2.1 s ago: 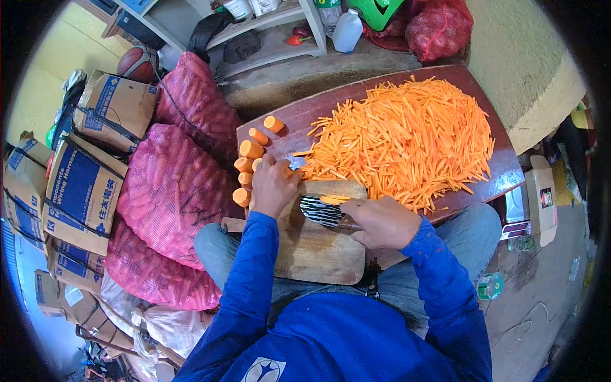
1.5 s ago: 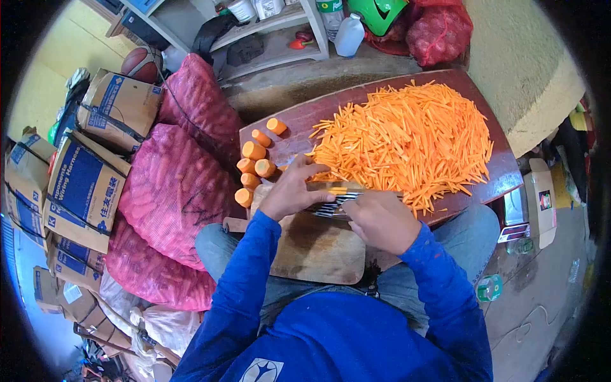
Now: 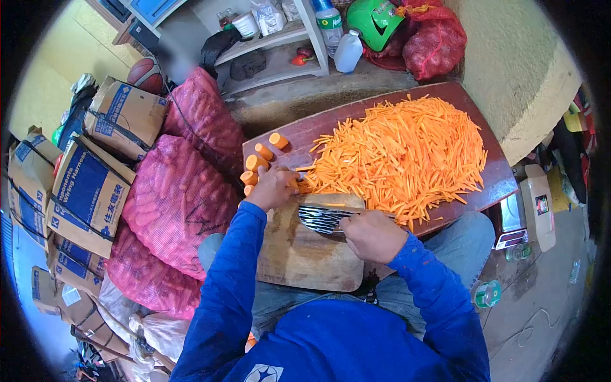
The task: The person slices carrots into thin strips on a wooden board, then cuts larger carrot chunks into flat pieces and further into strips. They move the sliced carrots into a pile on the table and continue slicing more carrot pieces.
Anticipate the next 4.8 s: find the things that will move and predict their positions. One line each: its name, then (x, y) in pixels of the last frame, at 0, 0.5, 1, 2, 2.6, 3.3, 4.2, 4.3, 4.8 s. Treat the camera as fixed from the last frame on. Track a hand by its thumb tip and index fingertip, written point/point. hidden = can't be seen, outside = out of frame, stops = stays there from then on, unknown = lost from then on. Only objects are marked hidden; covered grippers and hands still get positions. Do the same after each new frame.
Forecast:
cleaver with patterned blade: (327, 219) (327, 219) (333, 204) (320, 222) (321, 223) (322, 223) (323, 211) (321, 211) (330, 239)
tapered carrot piece: (289, 186) (287, 191) (286, 225) stops
flat carrot slice: hidden hidden hidden (309, 181) (307, 182) (300, 170) (324, 229) (324, 229) (322, 223)
left hand: (296, 189)/(297, 177) (285, 188)/(287, 178) (276, 220)/(277, 216) (308, 183)/(309, 177) (306, 182)/(310, 170) (299, 171)/(307, 160) (320, 230)/(319, 222) (319, 232)/(319, 226) (317, 240)/(320, 228)
right hand: (353, 238)/(353, 232) (356, 234)/(356, 231) (346, 217)/(348, 203) (344, 237)/(349, 229) (345, 238)/(350, 231) (344, 240)/(349, 231) (341, 226)/(336, 211) (339, 233)/(335, 217) (343, 270)/(343, 244)

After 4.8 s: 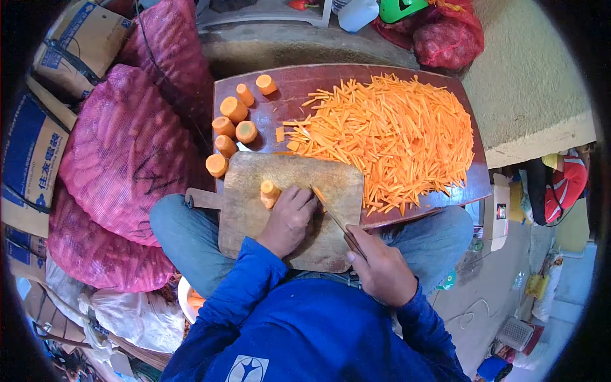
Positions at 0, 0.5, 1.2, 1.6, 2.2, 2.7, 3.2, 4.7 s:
cleaver with patterned blade: (336, 220) (327, 210) (322, 204) (332, 190) (315, 154) (329, 146) (323, 200) (296, 206)
flat carrot slice: (318, 195) (319, 198) (324, 200) (322, 202) (295, 148) hidden hidden hidden
left hand: (309, 214)/(315, 200) (310, 214)/(314, 201) (309, 216)/(310, 203) (308, 210)/(309, 202) (312, 216)/(310, 214) (315, 217)/(312, 213) (271, 196)/(267, 177) (271, 207)/(269, 198)
right hand: (352, 257)/(352, 227) (339, 244)/(341, 219) (334, 237)/(335, 214) (349, 225)/(346, 202) (331, 175)/(328, 159) (347, 167)/(347, 153) (343, 233)/(342, 210) (319, 241)/(315, 216)

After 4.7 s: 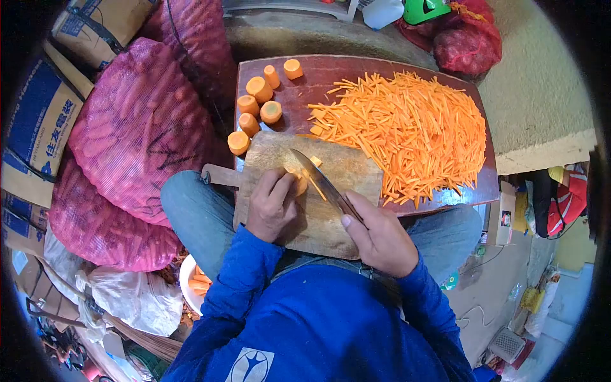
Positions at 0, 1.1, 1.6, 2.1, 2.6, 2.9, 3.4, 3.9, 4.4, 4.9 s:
cleaver with patterned blade: (323, 184) (303, 176) (312, 189) (308, 184) (296, 173) (299, 164) (314, 160) stops
left hand: (292, 187)/(292, 177) (290, 196)/(294, 174) (288, 194)/(295, 176) (287, 191)/(292, 177) (291, 192)/(290, 179) (294, 191)/(291, 181) (294, 188)/(290, 182) (298, 184)/(293, 181) (278, 171)/(268, 160) (250, 145)/(229, 127)
right hand: (344, 222)/(341, 197) (323, 211)/(322, 185) (325, 221)/(331, 208) (322, 212)/(330, 201) (318, 206)/(315, 182) (328, 196)/(319, 169) (332, 193)/(327, 171) stops

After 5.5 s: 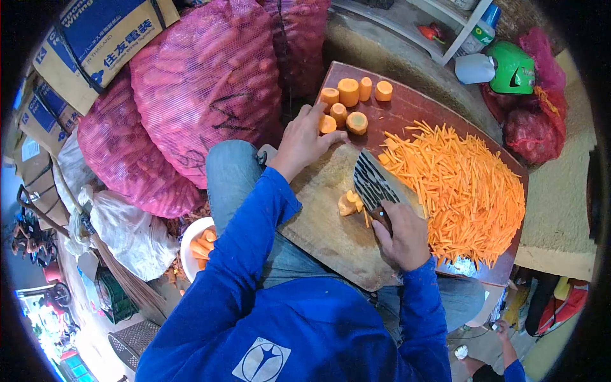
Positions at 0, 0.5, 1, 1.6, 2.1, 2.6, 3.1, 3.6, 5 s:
cleaver with patterned blade: (374, 185) (375, 186) (377, 198) (362, 198) (356, 204) (356, 204) (355, 187) (351, 190) (373, 256)
tapered carrot piece: (348, 203) (348, 203) (353, 202) (349, 203) (349, 198) (349, 198) (349, 204) (346, 206) (368, 193)
left hand: (342, 135)/(323, 104) (338, 180)/(331, 161) (337, 211)/(347, 197) (338, 218)/(348, 200) (335, 214)/(348, 199) (338, 211)/(346, 200) (335, 215)/(346, 200) (335, 215)/(345, 200) (354, 206)/(366, 181)
right hand: (377, 226)/(384, 204) (379, 230)/(386, 203) (384, 233)/(390, 206) (374, 239)/(378, 213) (366, 239)/(370, 219) (365, 233)/(372, 218) (370, 226)/(374, 210) (365, 226)/(369, 213) (391, 285)/(390, 268)

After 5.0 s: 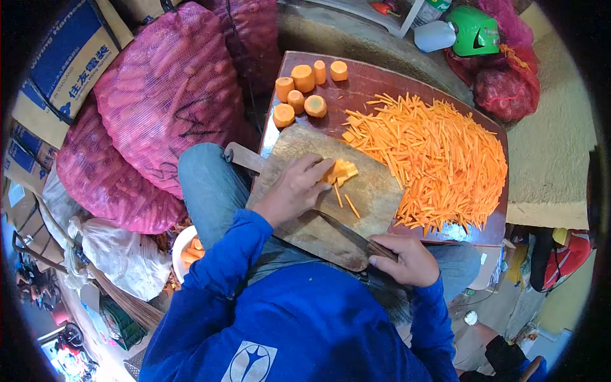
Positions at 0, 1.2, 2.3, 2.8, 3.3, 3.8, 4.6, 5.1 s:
cleaver with patterned blade: (349, 234) (361, 210) (364, 166) (364, 165) (369, 170) stops
tapered carrot piece: (336, 173) (349, 153) (333, 165) stops
left hand: (325, 188)/(331, 161) (352, 165)/(353, 141) (339, 177)/(340, 141) (341, 177)/(343, 144) (340, 176)/(341, 145) (339, 176)/(343, 145) (338, 176)/(338, 146) (338, 176)/(338, 147)
right hand: (374, 261)/(370, 243) (387, 240)/(382, 222) (360, 209)/(371, 188) (360, 206)/(371, 182) (580, 217)/(563, 191) unknown

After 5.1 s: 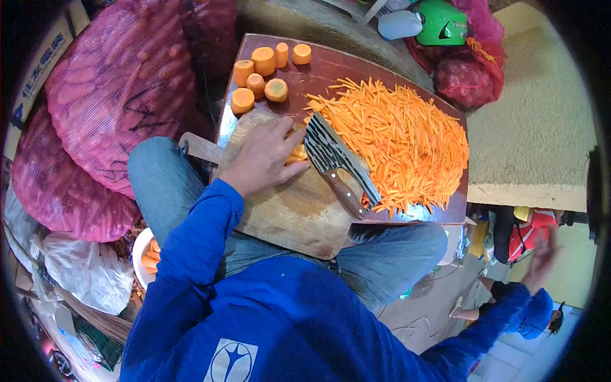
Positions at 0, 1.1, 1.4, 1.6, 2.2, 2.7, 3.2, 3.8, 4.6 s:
cleaver with patterned blade: (333, 155) (338, 176) (304, 186) (316, 149) (325, 173) (313, 186) (309, 188) (334, 197) (328, 211)
tapered carrot piece: (297, 152) (286, 146) (286, 146) (288, 122) (310, 105) stops
thick round carrot chunk: (243, 100) (243, 100) (243, 100) (243, 100) (243, 100) (243, 98) (241, 96) (295, 183) (293, 182)
left hand: (302, 163)/(302, 133) (273, 155)/(291, 118) (248, 135)/(265, 108) (254, 131)/(264, 112) (267, 135)/(273, 129) (246, 110)/(239, 83) (253, 105)/(244, 79) (300, 201)/(299, 177) (293, 204)/(303, 184)
right hand: (559, 246)/(554, 229) (358, 206)/(362, 185) (336, 207)/(332, 192) (342, 166)/(342, 155) (342, 205)/(344, 188) (331, 225)/(338, 190) (329, 226)/(333, 194) (349, 240)/(352, 211) (340, 256)/(344, 227)

